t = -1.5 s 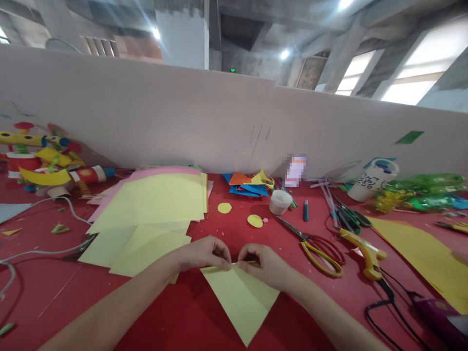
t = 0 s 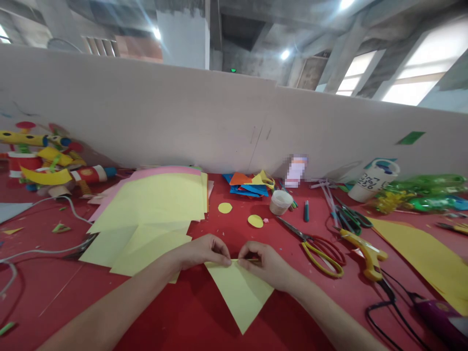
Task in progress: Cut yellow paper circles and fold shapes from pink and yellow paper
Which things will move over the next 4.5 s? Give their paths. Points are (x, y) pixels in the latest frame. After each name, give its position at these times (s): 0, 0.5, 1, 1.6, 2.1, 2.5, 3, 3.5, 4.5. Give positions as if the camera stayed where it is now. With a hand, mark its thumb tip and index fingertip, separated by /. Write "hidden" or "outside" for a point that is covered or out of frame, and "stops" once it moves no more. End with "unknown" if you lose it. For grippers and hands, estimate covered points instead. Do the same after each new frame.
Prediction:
pale yellow paper sheet: (241, 291) (238, 283) (236, 276) (237, 277) (237, 272) (238, 276) (238, 271) (236, 271) (233, 265)
left hand: (232, 266)/(230, 266) (231, 261)/(226, 261) (229, 253)/(226, 254) (228, 255)/(226, 256) (229, 253)/(226, 254) (228, 255)/(226, 256) (227, 254)/(226, 253) (226, 252)/(225, 253) (223, 247)/(223, 247)
right hand: (240, 261)/(241, 263) (240, 254)/(241, 261) (240, 252)/(240, 255) (240, 250)/(241, 256) (241, 251)/(241, 252) (242, 249)/(245, 258) (244, 250)/(244, 253) (242, 247)/(243, 256) (241, 247)/(241, 256)

